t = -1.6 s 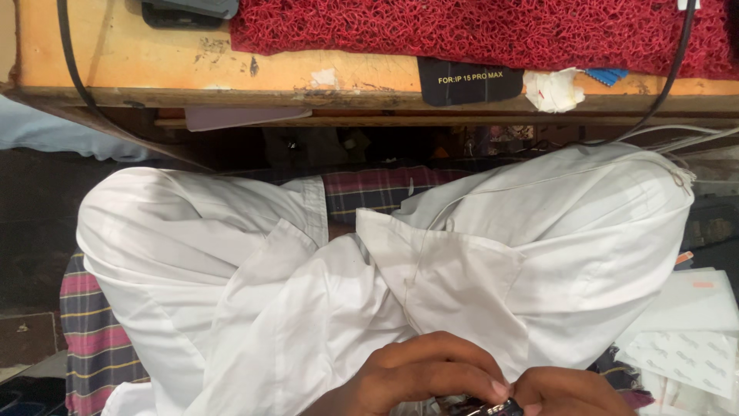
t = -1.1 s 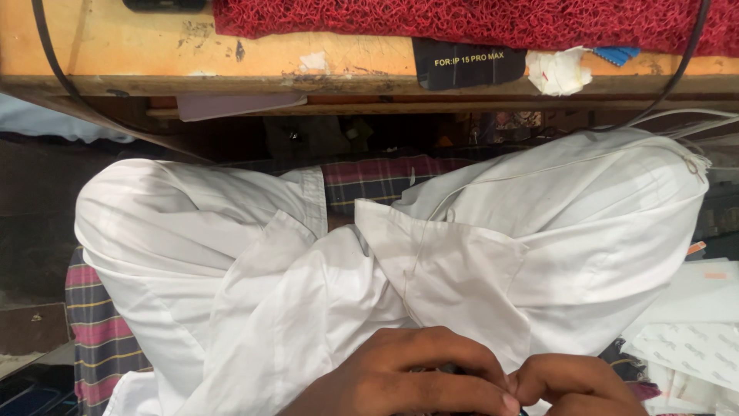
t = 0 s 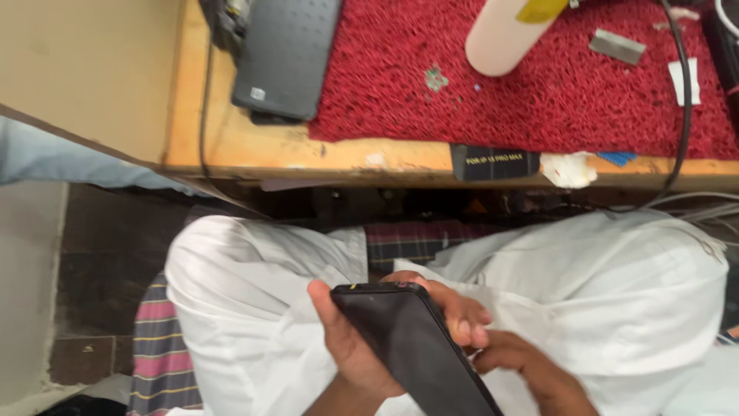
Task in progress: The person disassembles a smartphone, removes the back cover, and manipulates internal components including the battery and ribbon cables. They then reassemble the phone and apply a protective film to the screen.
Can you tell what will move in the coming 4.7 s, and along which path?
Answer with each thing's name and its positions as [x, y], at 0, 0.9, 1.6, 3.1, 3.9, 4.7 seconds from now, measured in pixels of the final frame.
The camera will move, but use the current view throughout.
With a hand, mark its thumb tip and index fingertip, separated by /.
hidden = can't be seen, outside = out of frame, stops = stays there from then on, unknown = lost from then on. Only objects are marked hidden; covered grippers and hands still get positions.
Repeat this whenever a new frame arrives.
black smartphone with open back: [418, 354] [469, 297] [510, 279] [539, 261] stops
left hand: [305, 286]/[422, 284] [423, 328]/[428, 185] [571, 354]/[475, 163] [553, 315]/[497, 154] [546, 317]/[517, 161] [550, 314]/[531, 164]
right hand: [480, 413]/[477, 374] [512, 330]/[527, 282] [538, 333]/[527, 267] [601, 369]/[558, 318] [597, 365]/[554, 319] [583, 376]/[544, 327]

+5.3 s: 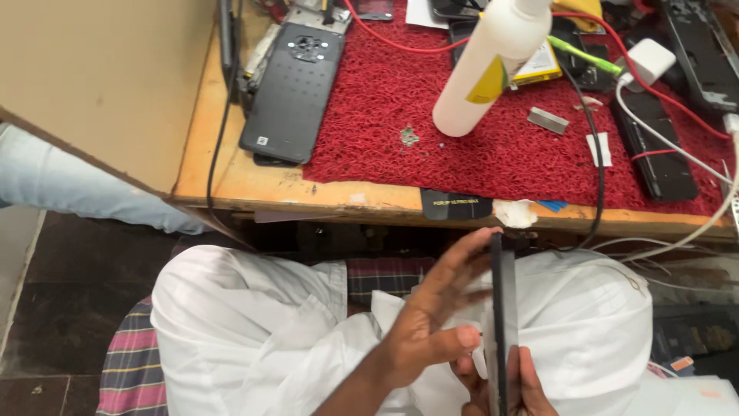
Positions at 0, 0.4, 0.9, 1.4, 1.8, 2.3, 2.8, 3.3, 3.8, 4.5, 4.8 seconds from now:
black smartphone with open back: [503, 324] [466, 355] [432, 378] [440, 364] [434, 367] [427, 345] [404, 308] [385, 249] [377, 216] [367, 220] [368, 241]
red looped mat: [514, 125] [514, 125] [514, 125] [514, 125] [514, 125] [514, 125] [525, 94] [528, 84] [560, 92] [564, 91] [558, 99]
black ESD anti-static card: [456, 206] [456, 206] [456, 206] [460, 215] [415, 193] [331, 129] stops
black backing sheet: hidden hidden hidden hidden hidden [479, 187] [479, 187] [479, 187] [473, 176] [473, 211] [556, 275]
left hand: [488, 323]/[480, 230] [453, 375]/[468, 289] [415, 373]/[420, 370] [429, 362]/[426, 358] [419, 364]/[420, 362] [415, 362]/[421, 280] [368, 275]/[413, 217] [330, 192]/[385, 111] [314, 138]/[391, 84] [316, 133]/[421, 115] [327, 176]/[388, 121]
right hand: [524, 354]/[473, 338] [472, 373]/[449, 365] [500, 260]/[513, 232] [482, 254]/[486, 249] [424, 223]/[432, 198] [525, 206]/[528, 172] [548, 165]/[536, 164] [583, 182]/[561, 158] [424, 246]/[416, 216] [486, 256]/[467, 229] [600, 274]/[637, 262]

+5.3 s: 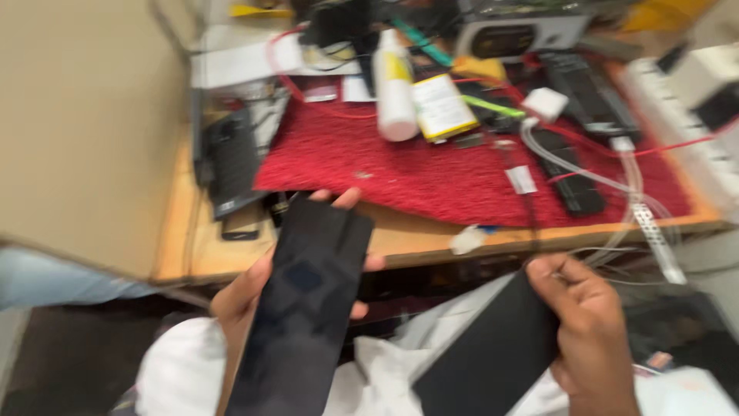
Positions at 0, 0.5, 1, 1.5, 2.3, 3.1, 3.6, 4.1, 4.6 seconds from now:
black smartphone with open back: [300, 310] [271, 287] [271, 290] [275, 289] [277, 272] [269, 281] [274, 285] [273, 278] [290, 283]
red looped mat: [462, 159] [447, 161] [442, 160] [462, 161] [459, 153] [454, 155] [463, 155] stops
black backing sheet: [491, 352] [415, 251] [388, 234] [497, 291] [437, 250] [409, 232] [411, 288] [422, 250] [417, 235]
left hand: [255, 259]/[320, 198] [230, 237]/[319, 184] [229, 241]/[317, 186] [237, 248]/[315, 190] [239, 228]/[324, 175] [236, 232]/[320, 179] [238, 238]/[320, 179] [238, 234]/[315, 175] [253, 249]/[315, 175]
right hand: [538, 275]/[540, 269] [468, 301]/[469, 258] [345, 299]/[338, 279] [595, 324]/[623, 299] [498, 291]/[493, 268] [345, 280]/[342, 256] [476, 302]/[497, 294] [420, 295]/[413, 272] [509, 219]/[532, 202]

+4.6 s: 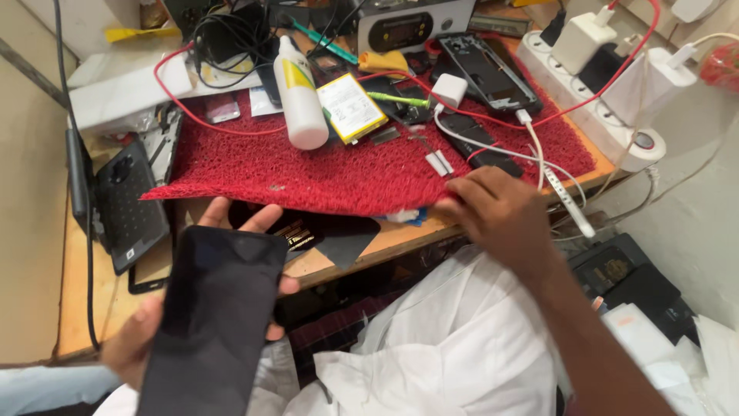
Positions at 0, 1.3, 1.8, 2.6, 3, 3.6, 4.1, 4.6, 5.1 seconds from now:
black smartphone with open back: [214, 324] [358, 204] [358, 220] [356, 216] [358, 218] [357, 260] [363, 318] outside outside
red looped mat: [375, 156] [420, 141] [422, 131] [419, 120] [417, 119] [394, 171] stops
green and white HD card: hidden hidden hidden hidden hidden [494, 222] [496, 256] [513, 345] [511, 383]
left hand: [154, 301]/[227, 200] [314, 148]/[378, 128] [323, 167]/[379, 130] [325, 164]/[376, 123] [328, 167]/[380, 119] [332, 216]/[372, 158] [357, 294]/[359, 221] outside/[516, 403] outside
right hand: [437, 205]/[455, 186] [424, 241]/[433, 201] [458, 197]/[462, 176] [459, 185]/[463, 177] [443, 173]/[443, 164] [523, 229]/[541, 211] [528, 264]/[539, 243] [550, 360]/[585, 340] [519, 394]/[543, 366]

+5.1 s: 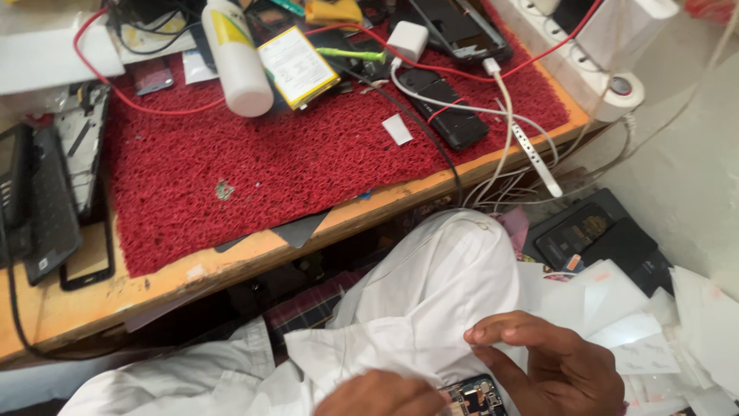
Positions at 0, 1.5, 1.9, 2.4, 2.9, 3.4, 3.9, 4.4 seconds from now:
black smartphone with open back: [471, 399] [414, 415] stops
green and white HD card: [476, 347] [460, 376] [449, 369] [456, 379] [447, 373] [452, 376] [480, 235] [319, 151]
small clear plastic film: hidden hidden hidden hidden hidden hidden [326, 329] [315, 302]
left hand: outside/[438, 397] [453, 402]/[446, 390] [449, 392]/[449, 391] [461, 387]/[446, 376] [458, 390]/[441, 385] [441, 387]/[434, 378] [310, 339]/[295, 350] [303, 326]/[300, 303]
right hand: [484, 356]/[505, 329] [462, 413]/[468, 378] [472, 398]/[463, 368] [477, 377]/[460, 374] [475, 394]/[465, 380] [463, 356]/[451, 363] [515, 203]/[515, 209] [334, 146]/[346, 96]

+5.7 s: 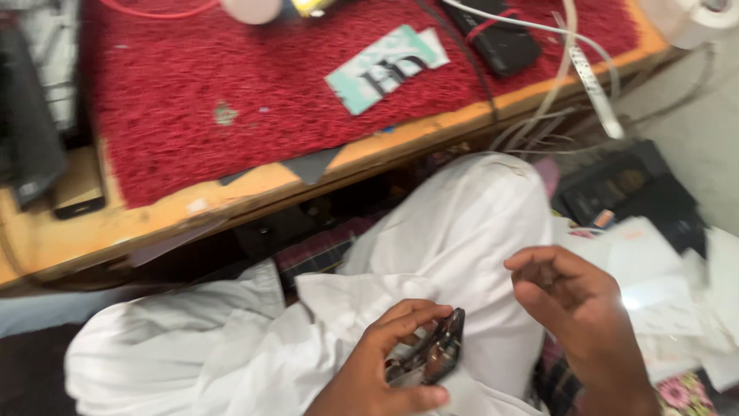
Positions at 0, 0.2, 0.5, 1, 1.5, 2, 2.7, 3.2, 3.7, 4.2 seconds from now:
black smartphone with open back: [425, 352] [365, 368] [339, 389] [341, 387] [333, 394] [305, 399] [364, 400] [363, 404] [364, 406] [372, 409]
small clear plastic film: [533, 275] [507, 308] [443, 349] [457, 363] [457, 366] [440, 381] hidden hidden hidden hidden
left hand: [441, 402]/[450, 327] [335, 352]/[405, 311] [299, 369]/[399, 330] [279, 359]/[393, 339] [272, 375]/[390, 348] outside/[375, 363] [353, 406]/[389, 361] [356, 413]/[399, 369] [363, 409]/[409, 370] [363, 410]/[392, 377]
right hand: [524, 291]/[516, 273] [488, 322]/[488, 297] [457, 355]/[453, 338] [445, 349]/[459, 335] [437, 358]/[449, 344] [462, 407]/[444, 398] [456, 408]/[453, 374] [449, 407]/[450, 376] [442, 411]/[452, 389] [469, 410]/[451, 383]

